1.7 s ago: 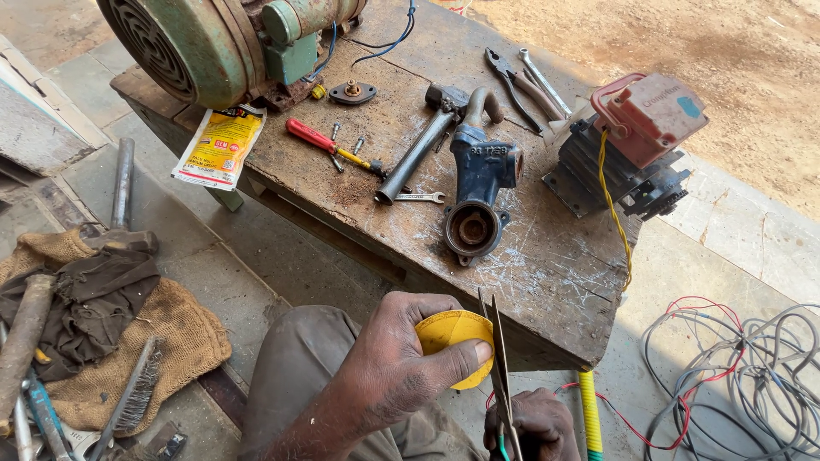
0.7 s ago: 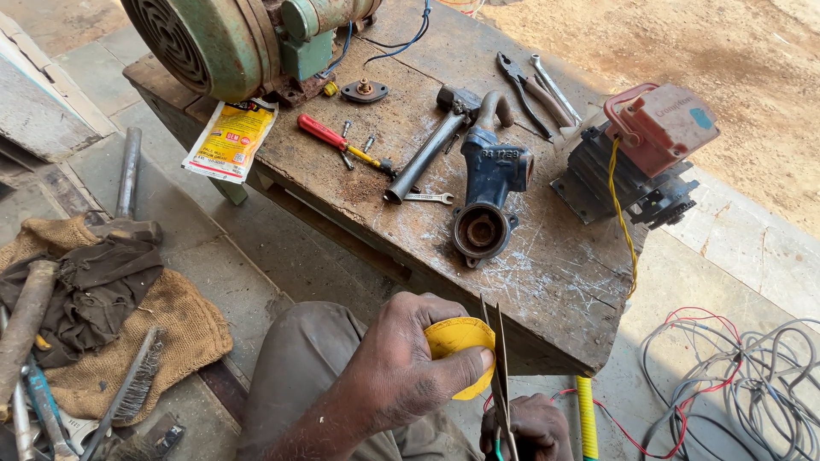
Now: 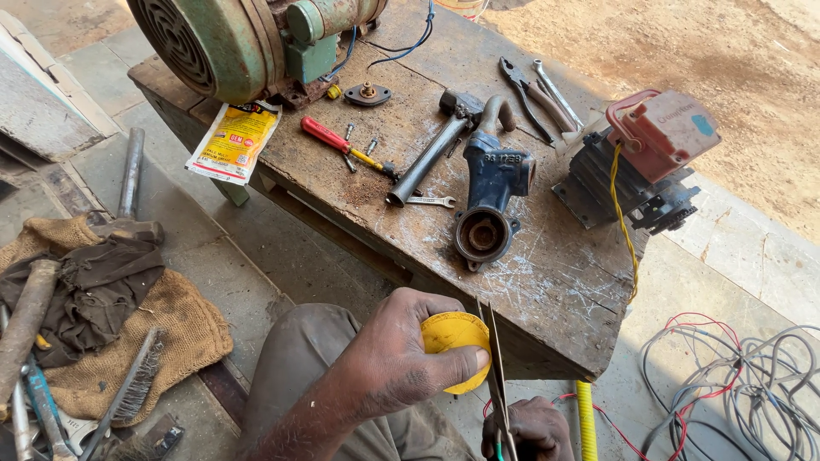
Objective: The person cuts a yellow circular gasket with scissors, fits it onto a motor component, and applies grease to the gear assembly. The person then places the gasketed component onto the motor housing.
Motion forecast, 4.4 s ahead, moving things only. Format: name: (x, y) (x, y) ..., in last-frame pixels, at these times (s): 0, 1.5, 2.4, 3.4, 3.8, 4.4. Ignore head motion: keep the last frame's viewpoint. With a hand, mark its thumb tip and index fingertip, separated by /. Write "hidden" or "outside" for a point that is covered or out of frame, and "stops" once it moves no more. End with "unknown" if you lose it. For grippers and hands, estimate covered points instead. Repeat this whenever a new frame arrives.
left hand: (479, 360)/(466, 361) (485, 354)/(488, 349) (486, 345)/(490, 335) (492, 355)/(488, 356) (487, 359)/(482, 360) (489, 354)/(486, 351)
right hand: (510, 442)/(496, 444) (495, 440)/(503, 421) (501, 433)/(497, 429) (503, 436)/(502, 433) (504, 431)/(506, 436) (500, 435)/(499, 435)

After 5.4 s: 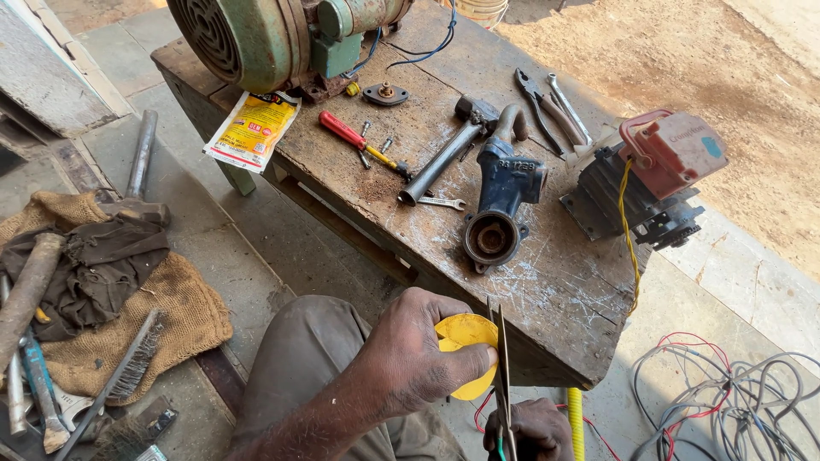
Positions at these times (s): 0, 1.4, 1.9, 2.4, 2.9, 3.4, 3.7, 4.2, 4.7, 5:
left hand: (487, 357)/(476, 358) (500, 345)/(498, 349) (496, 343)/(495, 342) (498, 343)/(495, 345) (498, 347)/(496, 345) (492, 349)/(489, 348) (493, 349)/(486, 351) (497, 352)/(495, 356) stops
right hand: (494, 429)/(496, 434) (486, 432)/(489, 424) (494, 422)/(492, 427) (486, 428)/(487, 420) (496, 425)/(494, 425) (503, 428)/(500, 429) (500, 425)/(499, 429) (506, 423)/(503, 416) (506, 432)/(501, 426) (500, 440)/(503, 429)

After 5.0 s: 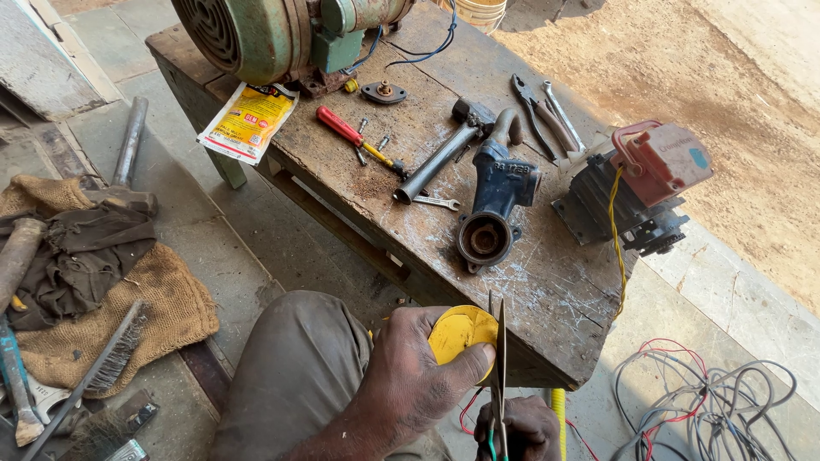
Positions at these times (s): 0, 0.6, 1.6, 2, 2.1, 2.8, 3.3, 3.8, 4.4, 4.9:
left hand: (491, 352)/(483, 354) (484, 342)/(484, 343) (478, 357)/(475, 349) (476, 358)/(469, 353) (473, 356)/(463, 348) (480, 355)/(470, 360) (476, 353)/(460, 356) (483, 341)/(479, 339) (485, 345)/(488, 342) (485, 350)/(485, 345)
right hand: (486, 438)/(488, 428) (481, 424)/(487, 411) (489, 430)/(488, 429) (490, 430)/(490, 429) (489, 430)/(488, 430) (479, 428)/(484, 434) (483, 422)/(482, 427) (482, 421)/(481, 424) (483, 422)/(485, 419) (490, 424)/(493, 430)

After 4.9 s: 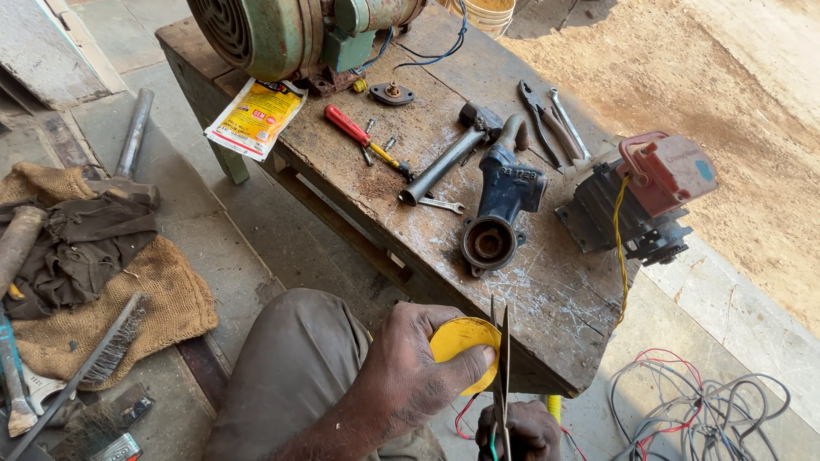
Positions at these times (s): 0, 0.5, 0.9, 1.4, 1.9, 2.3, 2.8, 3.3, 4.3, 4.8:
yellow circular gasket: (465, 350) (467, 348) (469, 346) (468, 339) (469, 333) (478, 338) (476, 336) (471, 334) (468, 339) (463, 336)
green-handled scissors: (501, 400) (503, 397) (505, 395) (500, 392) (501, 390) (516, 392) (514, 391) (511, 392) (506, 396) (504, 393)
left hand: (489, 354)/(488, 348) (490, 347)/(489, 341) (495, 343)/(495, 338) (492, 339)/(481, 308) (499, 342)/(465, 290) (509, 354)/(476, 297) (506, 352)/(475, 296) (500, 358)/(468, 294) (496, 355)/(457, 291) (496, 357)/(457, 292)
right hand: (487, 429)/(490, 435) (490, 426)/(494, 430) (490, 430)/(492, 413) (479, 432)/(491, 405) (478, 425)/(478, 416) (496, 424)/(493, 419) (491, 441)/(498, 416) (495, 427)/(504, 406) (483, 433)/(485, 412) (479, 434)/(493, 408)

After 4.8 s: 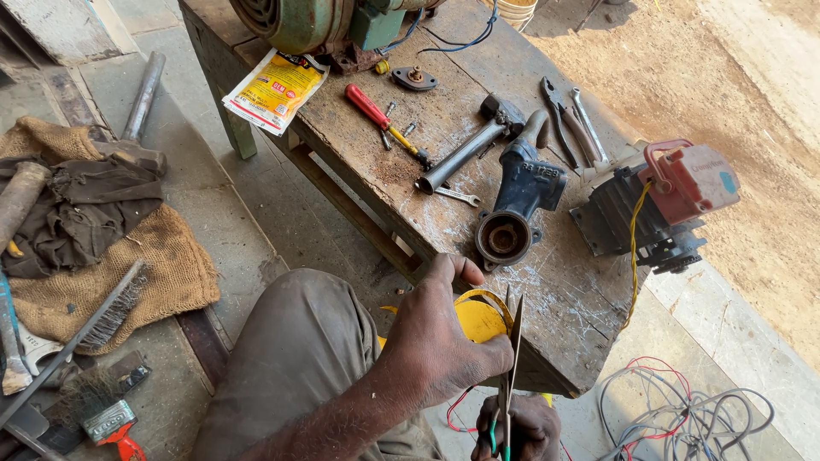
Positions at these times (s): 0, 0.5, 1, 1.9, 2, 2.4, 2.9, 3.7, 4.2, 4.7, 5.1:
yellow circular gasket: (477, 328) (479, 336) (479, 343) (473, 343) (471, 343) (477, 335) (486, 325) (492, 335) (486, 342) stops
left hand: (509, 352)/(473, 284) (498, 315)/(495, 308) (506, 309)/(501, 310) (501, 307)/(493, 309) (500, 307)/(491, 308) (496, 326)/(475, 280) (517, 350)/(480, 279) (517, 367)/(497, 301) (510, 338)/(503, 314) (502, 308)/(498, 309) (503, 311)/(497, 315)
right hand: (478, 427)/(494, 402) (475, 433)/(489, 422) (479, 433)/(487, 431) (482, 427)/(483, 419) (485, 424)/(483, 416) (475, 438)/(476, 414) (484, 446)/(477, 422) (512, 454)/(500, 435) (506, 451)/(503, 436) (494, 449)/(498, 441) (490, 445)/(499, 444)

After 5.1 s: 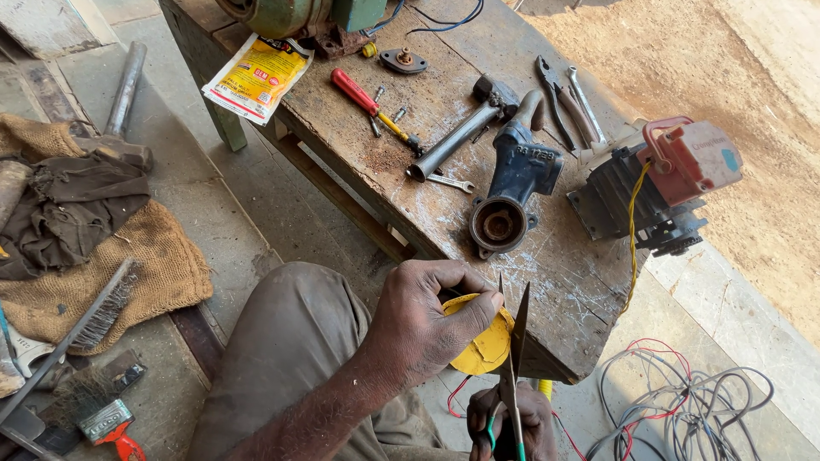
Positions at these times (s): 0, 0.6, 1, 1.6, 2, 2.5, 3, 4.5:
yellow circular gasket: (477, 336) (475, 335) (470, 334) (463, 332) (460, 325) (470, 335) (463, 333) (461, 325)
left hand: (496, 300)/(490, 303) (500, 299)/(485, 307) (496, 299)/(483, 304) (490, 301)/(480, 299) (481, 287)/(478, 294) (493, 299)/(487, 303) (495, 301)/(485, 298) (470, 282)/(469, 287)
right hand: (488, 433)/(498, 431) (485, 434)/(500, 434) (491, 435)/(499, 429) (488, 445)/(490, 428) (484, 439)/(484, 423) (487, 436)/(490, 420) (478, 430)/(490, 427) (489, 442)/(485, 419)

